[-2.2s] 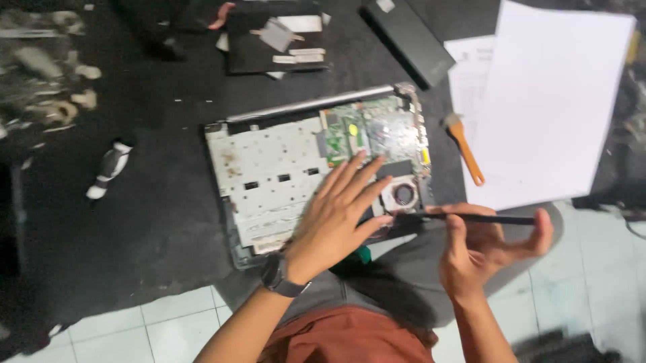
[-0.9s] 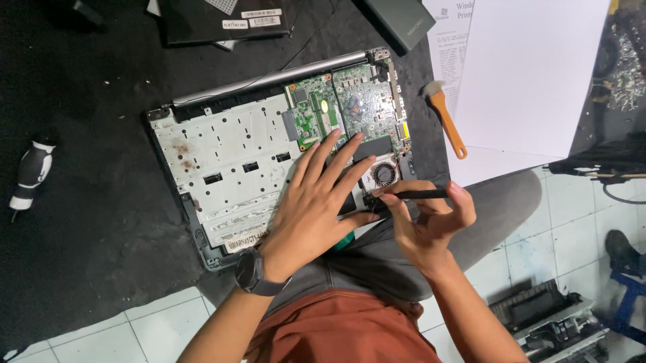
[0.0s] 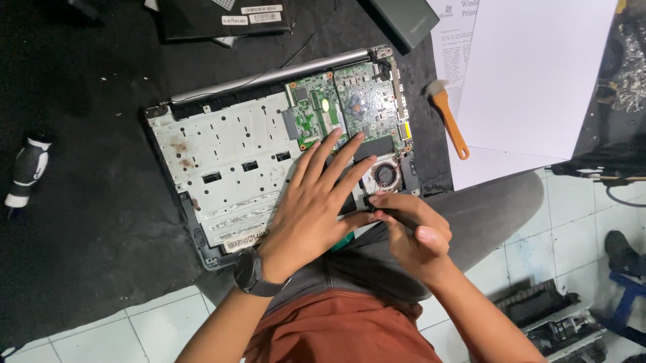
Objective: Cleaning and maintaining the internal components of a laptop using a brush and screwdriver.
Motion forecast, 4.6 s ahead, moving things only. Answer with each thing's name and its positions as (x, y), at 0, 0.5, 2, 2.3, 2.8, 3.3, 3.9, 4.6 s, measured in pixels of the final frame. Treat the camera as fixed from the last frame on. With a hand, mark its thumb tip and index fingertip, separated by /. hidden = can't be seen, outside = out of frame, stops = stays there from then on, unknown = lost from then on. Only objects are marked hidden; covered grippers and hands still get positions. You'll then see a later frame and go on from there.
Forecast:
thin black screwdriver: (398, 215) (401, 214) (413, 213) (409, 217) (413, 215) (430, 208) (403, 219) (433, 212)
left hand: (379, 216)/(377, 153) (382, 223)/(375, 155) (375, 217)/(375, 157) (381, 220)/(376, 155) (378, 218)/(377, 156) (370, 212)/(365, 192) stops
right hand: (386, 215)/(421, 230) (390, 212)/(425, 221) (399, 210)/(449, 219) (387, 217)/(445, 230) (393, 211)/(448, 224) (402, 204)/(472, 206) (381, 219)/(438, 233) (402, 207)/(480, 213)

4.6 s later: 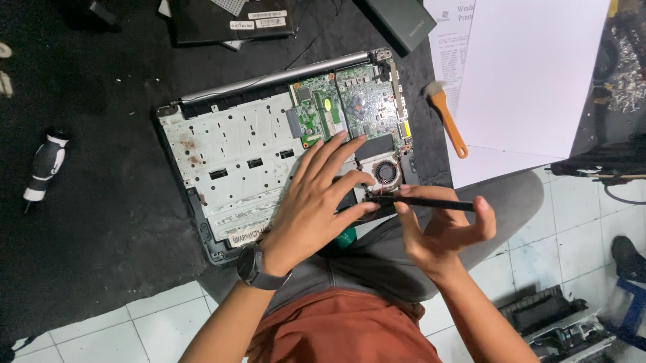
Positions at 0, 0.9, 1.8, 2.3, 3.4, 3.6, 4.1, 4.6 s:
thin black screwdriver: (430, 203) (442, 190) (544, 147) (479, 135) (442, 161) stops
orange-handled brush: (447, 120) (447, 120) (447, 120) (447, 120) (375, 170) (373, 185) (378, 180) (369, 194)
laptop cooling fan: (385, 172) (385, 172) (384, 176) (340, 145) (313, 172) (313, 171) (318, 171) (318, 171)
left hand: (375, 205)/(369, 184) (126, 89)/(120, 85) (399, 175)/(392, 159) (342, 138)/(341, 112) (331, 195)/(304, 147) (325, 195)/(295, 149) (335, 195)/(308, 149) (331, 197)/(309, 151)
right hand: (402, 201)/(474, 202) (403, 170)/(480, 165) (468, 160)/(516, 122) (430, 157)/(462, 133) (413, 179)/(408, 168) (397, 188)/(408, 174) (386, 180)/(371, 175) (380, 187)/(359, 190)

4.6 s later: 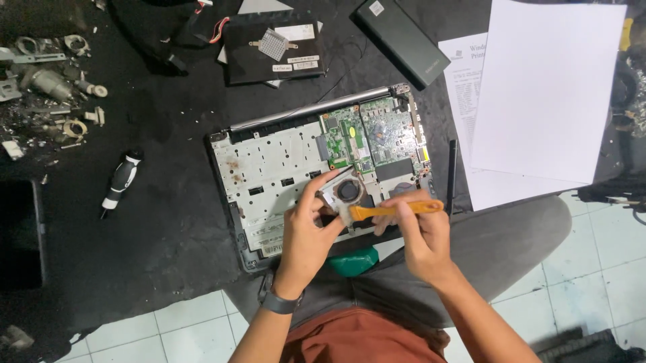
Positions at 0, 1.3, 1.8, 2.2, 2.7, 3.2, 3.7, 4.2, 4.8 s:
orange-handled brush: (391, 211) (384, 207) (366, 213) (399, 192) (421, 189) (370, 208) (361, 202) (363, 221) (368, 214)
laptop cooling fan: (344, 191) (343, 190) (343, 189) (341, 188) (340, 209) (315, 213) (312, 211) (306, 211) (312, 214)
left hand: (355, 213)/(337, 171) (356, 212)/(330, 172) (349, 213)/(329, 173) (350, 210)/(328, 172) (324, 193)/(332, 187) (297, 186)/(319, 190) (292, 186)/(315, 189) (283, 185)/(309, 189) (294, 184)/(317, 188)
right hand: (400, 203)/(381, 207) (389, 205)/(369, 196) (372, 211)/(358, 205) (409, 190)/(386, 188) (439, 183)/(411, 186) (346, 199)/(349, 197) (348, 197)/(347, 199) (352, 216)/(350, 221) (354, 210)/(360, 212)

